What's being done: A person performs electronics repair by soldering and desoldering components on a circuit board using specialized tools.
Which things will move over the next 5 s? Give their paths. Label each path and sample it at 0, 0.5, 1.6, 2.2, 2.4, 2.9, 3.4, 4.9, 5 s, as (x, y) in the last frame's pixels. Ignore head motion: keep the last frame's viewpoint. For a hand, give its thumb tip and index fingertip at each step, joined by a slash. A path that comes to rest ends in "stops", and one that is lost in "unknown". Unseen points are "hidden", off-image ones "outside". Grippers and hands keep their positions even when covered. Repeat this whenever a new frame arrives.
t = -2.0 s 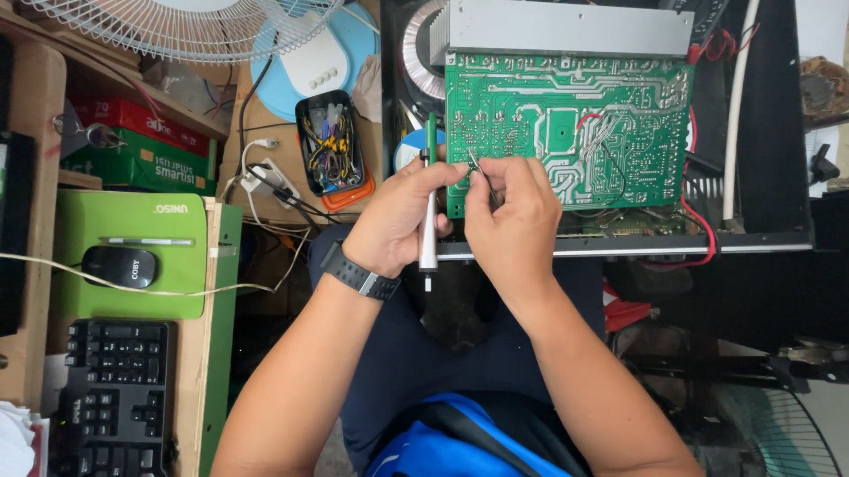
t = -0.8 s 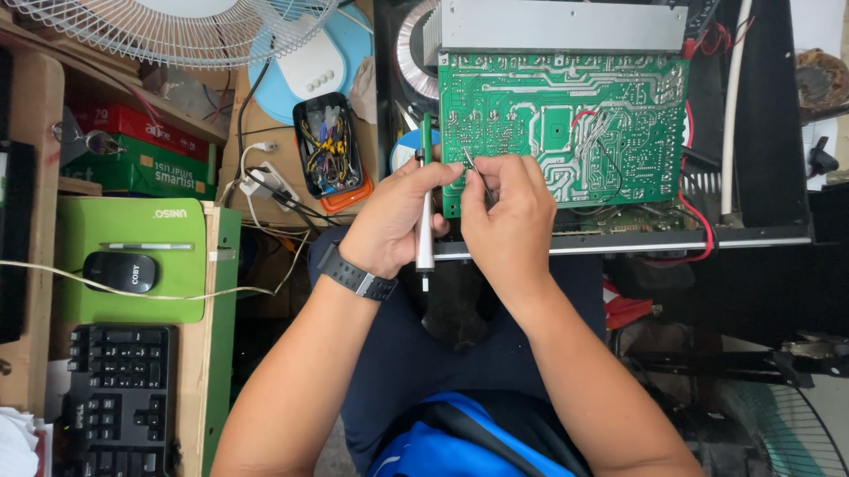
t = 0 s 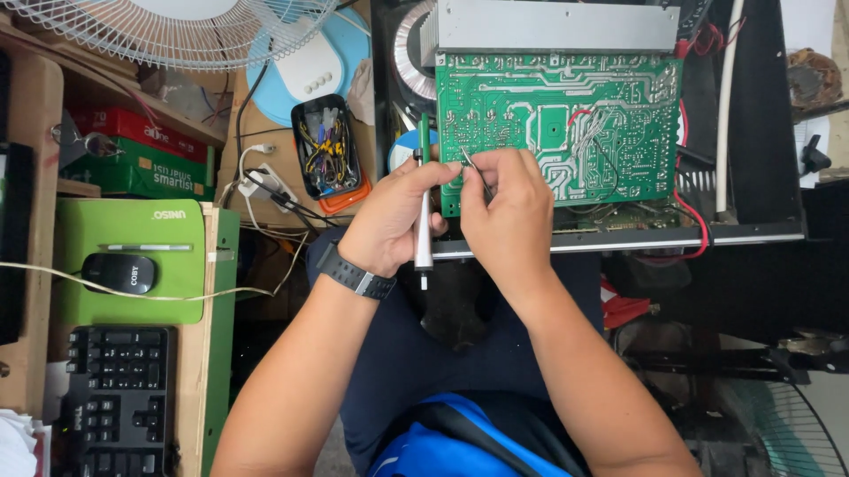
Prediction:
black-handled metal tweezers: (479, 175) (480, 173) (480, 159) (472, 153) (470, 153) (470, 153) (474, 155) (486, 162) (486, 162)
right hand: (472, 170)/(477, 166) (476, 167)/(479, 164) (481, 158)/(480, 156) (481, 153)/(477, 158) (483, 152)/(479, 159) (486, 151)/(478, 159) (484, 156)/(481, 156) stops

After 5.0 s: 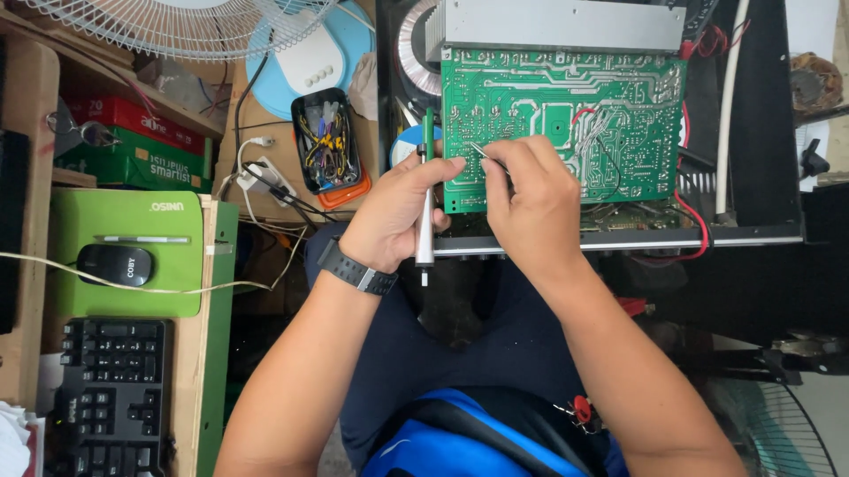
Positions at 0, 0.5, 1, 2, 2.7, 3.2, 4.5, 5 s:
black-handled metal tweezers: (491, 159) (484, 159) (481, 156) (475, 147) (497, 158) (498, 157) (488, 171) (484, 168)

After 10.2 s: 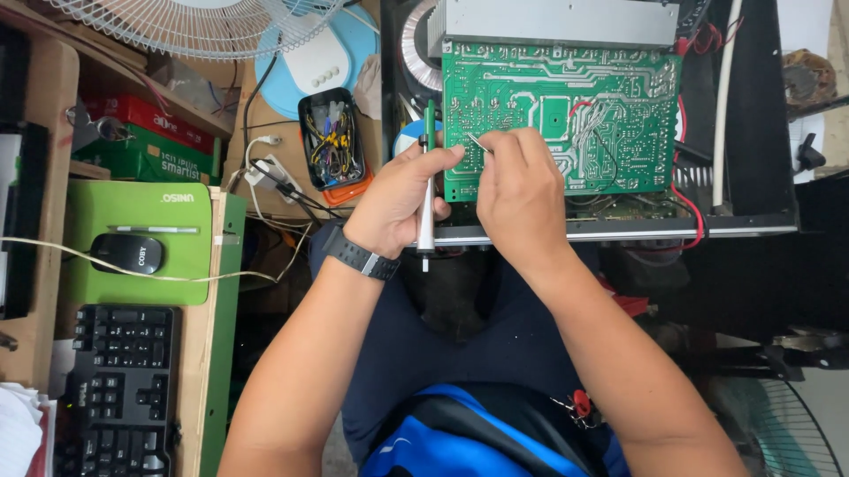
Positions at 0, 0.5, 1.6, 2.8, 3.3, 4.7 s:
black-handled metal tweezers: (480, 144) (488, 142) (486, 142) (481, 141) (483, 141) (694, 113)
right hand: (495, 152)/(483, 145) (502, 150)/(489, 141) (500, 145)/(486, 142) (497, 145)/(482, 142) (499, 144)/(486, 140) (688, 121)/(704, 104)

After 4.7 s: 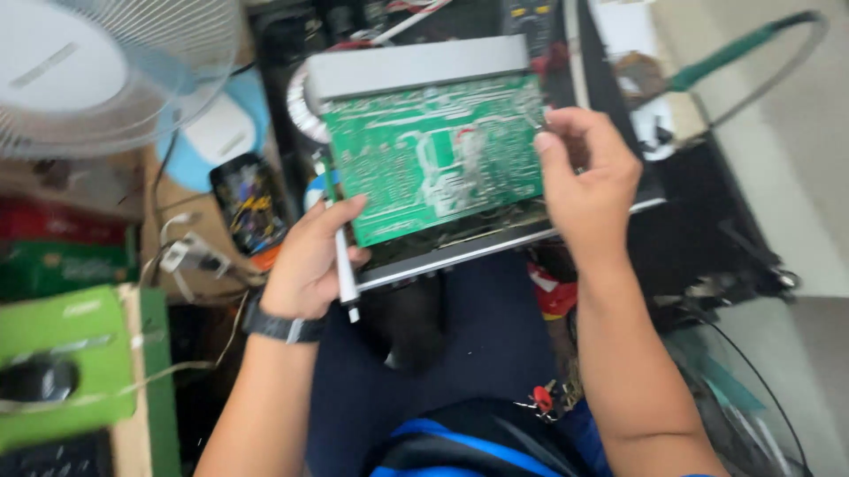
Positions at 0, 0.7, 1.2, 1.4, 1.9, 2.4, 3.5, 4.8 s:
silver and green desoldering pump: (340, 241) (334, 246) (332, 250) (347, 279) (346, 238) (411, 194) (564, 100) (557, 101)
left hand: (365, 201)/(355, 201) (358, 202)/(335, 212) (356, 202)/(335, 219) (368, 271)/(360, 198) (357, 190)/(354, 177) (307, 166)/(365, 185) (358, 200)/(343, 200) (361, 199)/(360, 186)
right hand: (544, 135)/(550, 119) (577, 116)/(558, 111) (388, 246)/(376, 234) (353, 263)/(343, 249) (331, 278)/(341, 238) (421, 223)/(425, 177) (587, 135)/(576, 125) (382, 94)/(374, 53)

